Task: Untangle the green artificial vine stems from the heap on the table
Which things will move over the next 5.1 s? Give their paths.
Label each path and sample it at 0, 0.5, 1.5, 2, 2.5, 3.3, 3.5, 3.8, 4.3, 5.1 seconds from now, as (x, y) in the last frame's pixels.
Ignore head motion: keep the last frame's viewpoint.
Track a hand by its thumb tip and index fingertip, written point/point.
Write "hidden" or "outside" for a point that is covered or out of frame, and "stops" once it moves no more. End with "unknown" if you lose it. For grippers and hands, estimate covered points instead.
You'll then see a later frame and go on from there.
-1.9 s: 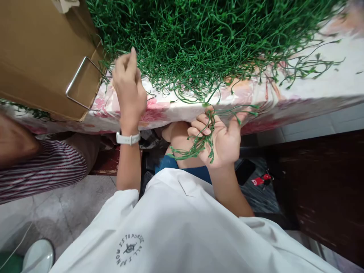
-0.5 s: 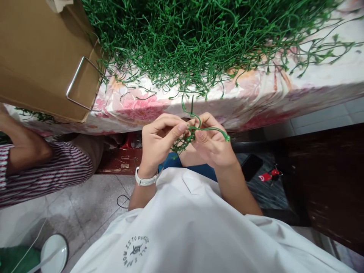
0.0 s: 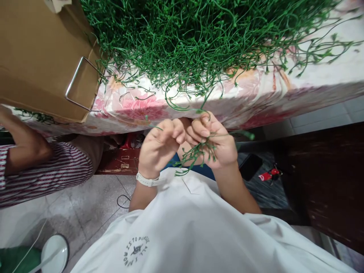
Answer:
green artificial vine stem with tangled sprigs: (200, 140) (205, 131) (206, 133) (197, 129) (179, 135) (207, 122) (203, 126) (204, 136) (249, 115) (182, 134)
left hand: (170, 132)/(163, 141) (145, 80)/(133, 67) (106, 84)/(106, 76) (198, 136)/(200, 132) (134, 115)/(129, 126) (193, 127)/(189, 130) (203, 137)/(198, 141) (200, 144)/(190, 154) (147, 136)/(147, 147) (159, 142)/(171, 145)
right hand: (205, 129)/(209, 126) (212, 122)/(214, 120) (220, 122)/(222, 121) (203, 129)/(206, 126) (198, 139)/(199, 135) (218, 117)/(216, 118) (213, 119)/(213, 120) (213, 122)/(219, 122) (261, 107)/(278, 108) (181, 149)/(184, 157)

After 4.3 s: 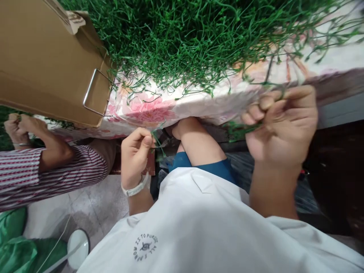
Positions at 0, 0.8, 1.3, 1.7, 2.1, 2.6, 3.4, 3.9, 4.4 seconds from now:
green artificial vine stem with tangled sprigs: (256, 110) (188, 134) (189, 141) (198, 138) (197, 139) (233, 138) (308, 136) (270, 116) (206, 101)
left hand: (154, 137)/(155, 147) (166, 142)/(178, 145) (141, 137)/(149, 139) (130, 93)/(122, 75) (198, 137)/(204, 136) (52, 129)/(72, 133) (309, 69)/outside (259, 154)/(272, 137) (204, 98)/(192, 92)
right hand: (267, 101)/(287, 100) (187, 148)/(191, 156) (195, 150)/(202, 161) (199, 136)/(196, 141) (191, 142)/(190, 150) unknown

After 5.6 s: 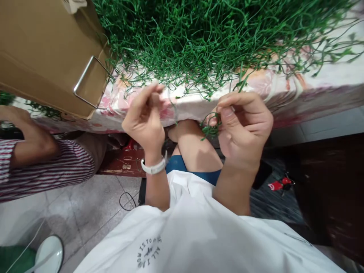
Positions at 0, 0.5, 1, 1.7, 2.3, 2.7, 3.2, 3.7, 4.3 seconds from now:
green artificial vine stem with tangled sprigs: (217, 121) (226, 109) (234, 119) (243, 109) (236, 113) (281, 111) (255, 105) (245, 115) (260, 106)
left hand: (152, 88)/(150, 80) (173, 99)/(173, 85) (181, 119)/(190, 122) (221, 123)/(222, 114) (211, 133)/(209, 141) (133, 85)/(132, 86) (207, 115)/(209, 94) (221, 142)/(212, 151) (156, 91)/(135, 56)
right hand: (220, 107)/(221, 103) (232, 98)/(238, 98) (270, 102)/(270, 103) (274, 90)/(276, 93) (334, 74)/(282, 102) outside (352, 88)/(322, 93) (322, 103)/(301, 111) (308, 119)/(311, 117)

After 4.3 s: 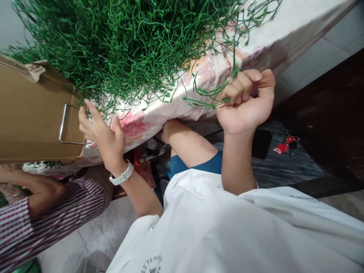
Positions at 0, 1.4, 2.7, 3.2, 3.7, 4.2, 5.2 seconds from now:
green artificial vine stem with tangled sprigs: (215, 91) (194, 104) (210, 95) (201, 101) (186, 101) (175, 112) hidden
left hand: (122, 116)/(92, 99) (201, 130)/(197, 123) (153, 141)/(166, 153) (102, 104)/(89, 97) (159, 111)/(171, 111) (127, 122)/(139, 100) (212, 125)/(215, 123)
right hand: (258, 86)/(256, 85) (244, 66)/(233, 91) (244, 78)/(243, 94) (253, 60)/(235, 94) (224, 71)/(225, 99) (199, 100)/(193, 100) unknown

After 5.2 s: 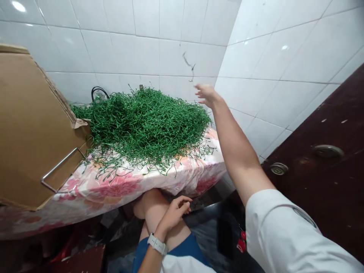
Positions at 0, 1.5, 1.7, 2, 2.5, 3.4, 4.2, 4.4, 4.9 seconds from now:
tangled cluster of green vine stems: hidden hidden (135, 88) (139, 78) (149, 57) (134, 165) (156, 167) (155, 169) (157, 177)
left hand: (192, 204)/(193, 203) (177, 203)/(183, 206) (178, 204)/(184, 207) (179, 205)/(184, 207) (180, 203)/(184, 205) (129, 152)/(131, 156) (132, 160)/(142, 144) (155, 174)/(155, 152) (154, 179)/(147, 184)

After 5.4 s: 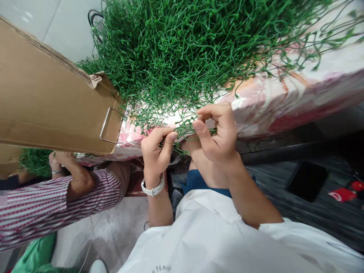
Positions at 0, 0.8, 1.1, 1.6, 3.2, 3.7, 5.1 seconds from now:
tangled cluster of green vine stems: (185, 133) (225, 135) (255, 137) hidden hidden hidden hidden
green artificial vine sprig: hidden hidden hidden hidden outside (153, 109) (155, 107)
left hand: (175, 133)/(177, 135) (121, 130)/(127, 137) (142, 126)/(146, 131) (146, 108)/(154, 115) (144, 97)/(151, 98) (145, 104)/(153, 101) (145, 109)/(159, 100)

